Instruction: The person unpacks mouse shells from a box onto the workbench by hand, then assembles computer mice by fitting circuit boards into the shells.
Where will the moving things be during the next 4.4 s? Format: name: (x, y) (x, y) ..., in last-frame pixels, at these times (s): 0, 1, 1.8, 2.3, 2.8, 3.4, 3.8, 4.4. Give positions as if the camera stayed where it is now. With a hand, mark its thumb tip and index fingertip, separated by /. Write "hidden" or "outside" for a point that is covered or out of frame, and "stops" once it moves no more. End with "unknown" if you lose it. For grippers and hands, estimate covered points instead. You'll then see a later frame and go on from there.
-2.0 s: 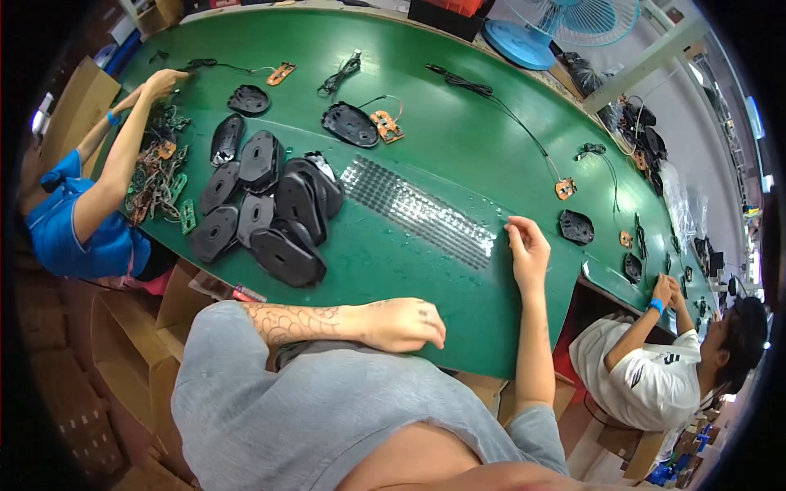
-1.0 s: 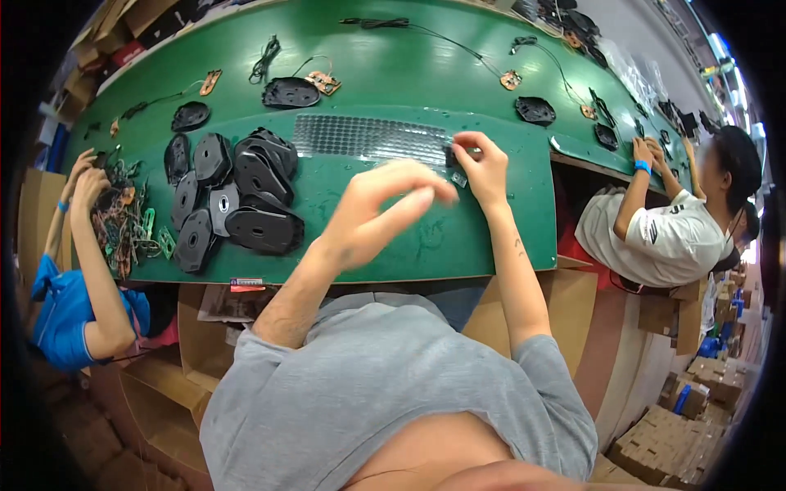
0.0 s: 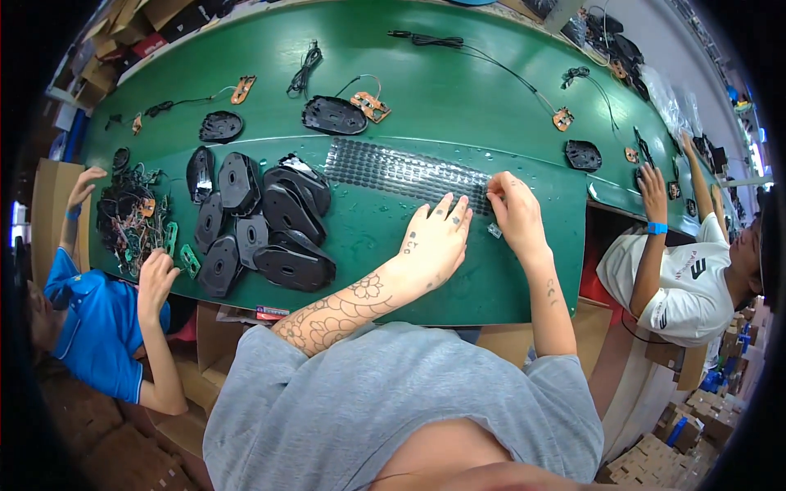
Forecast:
orange circuit board with USB cable: (370, 106) (374, 105) (433, 63) (475, 161) (481, 171) (480, 176) (509, 162) (502, 160)
left hand: (460, 246)/(466, 211) (353, 108)/(361, 93) (445, 73)/(439, 75) (465, 162)/(469, 149) (467, 178)/(472, 164) (469, 181)/(474, 165) (471, 191)/(482, 160) (473, 197)/(481, 191)
right hand: (495, 198)/(495, 190) (493, 172)/(499, 173) (514, 159)/(524, 165) (508, 160)/(521, 167) (496, 168)/(512, 178) (493, 170)/(510, 177) (518, 163)/(531, 167) (516, 161)/(530, 168)

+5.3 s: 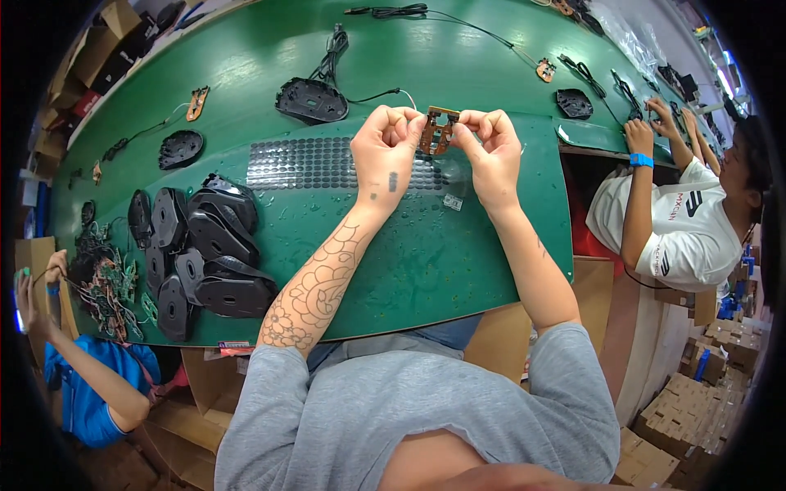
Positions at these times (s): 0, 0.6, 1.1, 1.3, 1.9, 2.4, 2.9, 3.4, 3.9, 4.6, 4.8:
orange circuit board with USB cable: (437, 131) (437, 133) (435, 132) (436, 131) (428, 130) (497, 102) (509, 117) stops
black mouse bottom shell: (311, 101) (311, 101) (311, 101) (311, 101) (311, 101) (339, 95) (339, 79) (320, 75) (382, 155) (382, 165) (386, 164)
small clear plastic lens: (480, 162) (480, 162) (480, 162) (480, 162) (480, 162) (480, 162) (480, 162) (480, 179) (479, 186) (381, 164) (384, 163)
left hand: (422, 127)/(400, 143) (421, 126)/(399, 148) (419, 123)/(403, 146) (419, 124)/(405, 147) (412, 113)/(394, 112) (348, 82)/(351, 58) (351, 105)/(347, 81) (325, 102)/(304, 96) (373, 180)/(357, 137) (373, 192)/(362, 145) (373, 191)/(362, 145)
right hand: (456, 131)/(483, 138) (453, 133)/(479, 143) (452, 133)/(479, 145) (452, 132)/(479, 144) (450, 131)/(478, 142) (517, 100)/(529, 106) (480, 151)/(483, 141) (487, 171)/(482, 164) (493, 184)/(487, 177) (420, 148)/(412, 138) (496, 125)/(509, 112)

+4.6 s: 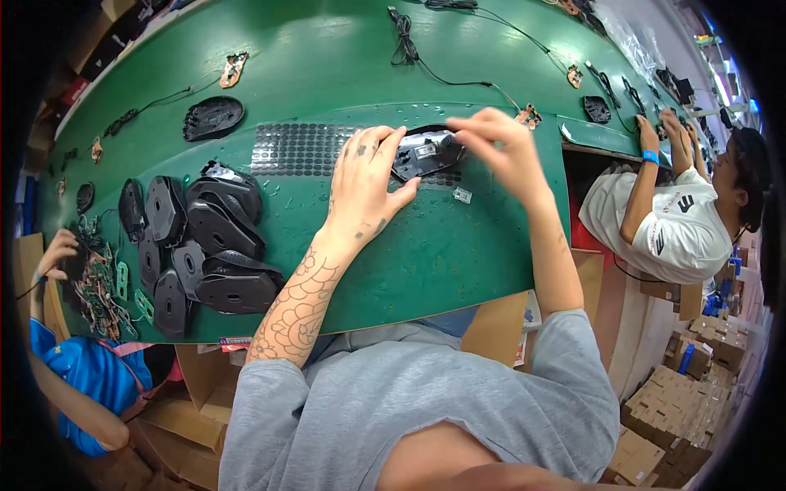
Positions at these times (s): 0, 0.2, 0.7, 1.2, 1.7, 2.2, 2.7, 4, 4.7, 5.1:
orange circuit board with USB cable: (528, 118) (529, 120) (516, 107) (448, 76) (423, 139) (407, 152) (403, 154) (405, 157) (413, 157) (414, 160)
black mouse bottom shell: (425, 152) (429, 152) (425, 153) (425, 153) (425, 153) (413, 154) (409, 156) (411, 155) (422, 153) (424, 156)
left hand: (409, 179)/(404, 132) (410, 179)/(404, 131) (424, 209)/(410, 135) (422, 115)/(420, 118) (387, 124)/(391, 124) (363, 153)/(368, 145) (359, 160)/(364, 153) (373, 178)/(377, 171) (392, 175)/(391, 170) (397, 185)/(396, 180)
right hand: (461, 139)/(452, 129) (518, 123)/(528, 112) (506, 110)/(514, 76) (460, 105)/(448, 58) (441, 160)/(411, 135) (430, 161)/(401, 149) (428, 163)/(397, 152) (432, 158)/(401, 156) (435, 162)/(409, 155) (434, 162)/(408, 155)

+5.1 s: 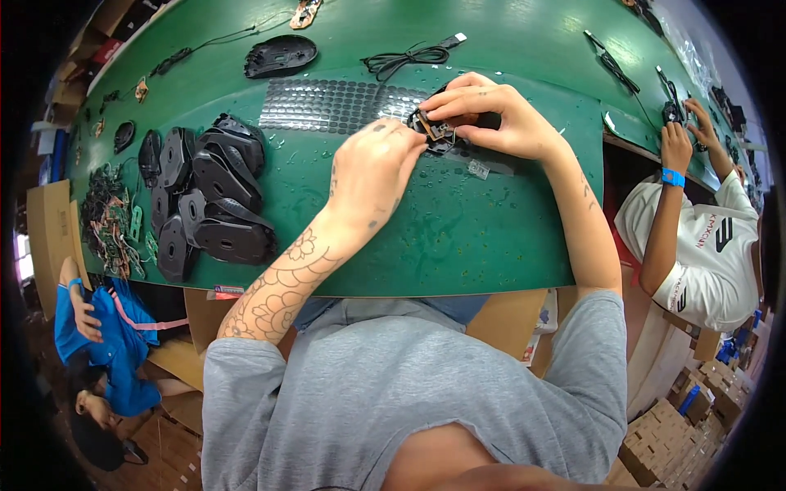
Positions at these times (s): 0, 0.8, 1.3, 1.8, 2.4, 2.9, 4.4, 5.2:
orange circuit board with USB cable: (440, 128) (443, 130) (441, 127) (443, 124) (467, 126) (466, 130) (452, 136) (448, 142)
black mouse bottom shell: (450, 125) (452, 129) (451, 126) (451, 122) (454, 136) (453, 135) (452, 142) (450, 147)
left hand: (417, 152)/(417, 147) (401, 154)/(415, 133) (430, 178)/(445, 150) (425, 172)/(440, 145) (424, 170)/(440, 145) (428, 171)/(446, 146) unknown
right hand: (463, 134)/(433, 121) (466, 146)/(434, 127) (466, 138)/(434, 123) (465, 135)/(438, 122) (477, 138)/(451, 124) (476, 144)/(455, 127) (462, 162)/(445, 146) (452, 164)/(440, 149)

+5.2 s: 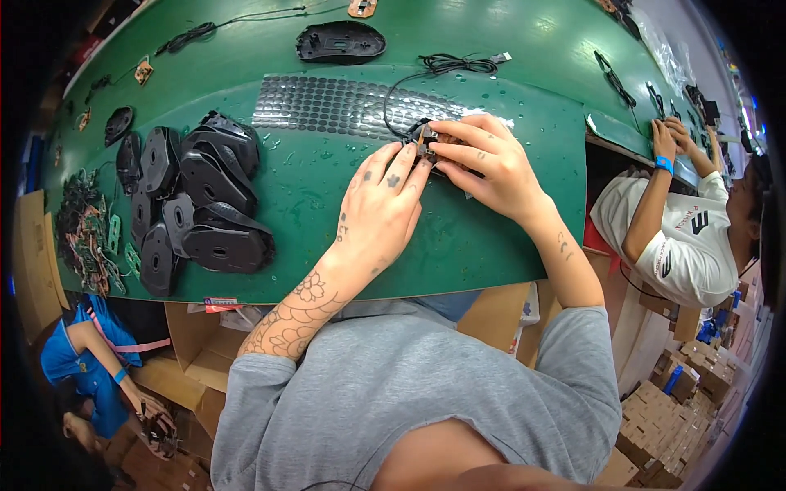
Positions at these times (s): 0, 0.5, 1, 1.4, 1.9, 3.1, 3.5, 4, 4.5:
orange circuit board with USB cable: (442, 144) (438, 146) (437, 148) (442, 156) (446, 161) (452, 170) (443, 178) (440, 178) (437, 173)
black mouse bottom shell: (445, 149) (440, 153) (439, 156) (444, 163) (449, 171) (452, 179) (442, 192) (440, 191) (439, 186)
left hand: (408, 195)/(424, 161) (398, 200)/(422, 161) (407, 200)/(421, 165) (407, 188)/(423, 149) (407, 189)/(430, 150) (412, 191)/(442, 156) (401, 216)/(405, 176) (417, 230)/(436, 201) (417, 226)/(441, 195)
right hand: (446, 166)/(435, 150) (445, 168)/(436, 152) (443, 168)/(435, 151) (443, 171)/(435, 147) (446, 193)/(440, 152) (446, 192)/(458, 144) (435, 230)/(456, 161) (461, 224)/(446, 188) (460, 224)/(445, 183)

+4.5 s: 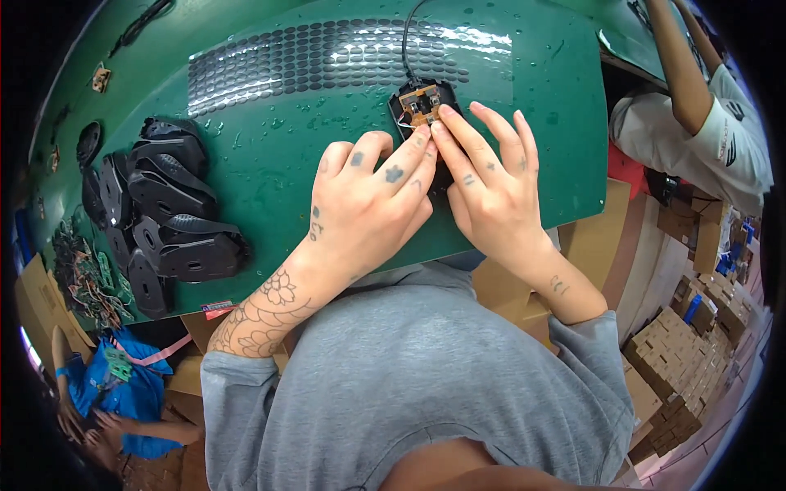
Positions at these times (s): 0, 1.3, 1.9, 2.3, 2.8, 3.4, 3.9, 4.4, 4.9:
orange circuit board with USB cable: (426, 115) (429, 132) (426, 137) (425, 134) (429, 140) (433, 139) (427, 144) stops
black mouse bottom shell: (430, 131) (433, 148) (432, 153) (433, 151) (434, 153) (436, 152) (424, 157) stops
left hand: (411, 183)/(435, 143) (421, 198)/(441, 162) (412, 201)/(433, 170) (409, 202)/(435, 170) (422, 208)/(429, 179) (421, 204)/(426, 177) (396, 169)/(390, 139) (399, 164)/(391, 135) (407, 184)/(404, 132)
right hand: (464, 174)/(437, 128) (438, 125)/(421, 107) (433, 129)/(418, 113) (435, 126)/(427, 112) (437, 125)/(430, 111) (445, 125)/(431, 103) (460, 151)/(463, 120) (440, 148)/(444, 117) (444, 132)/(439, 108)

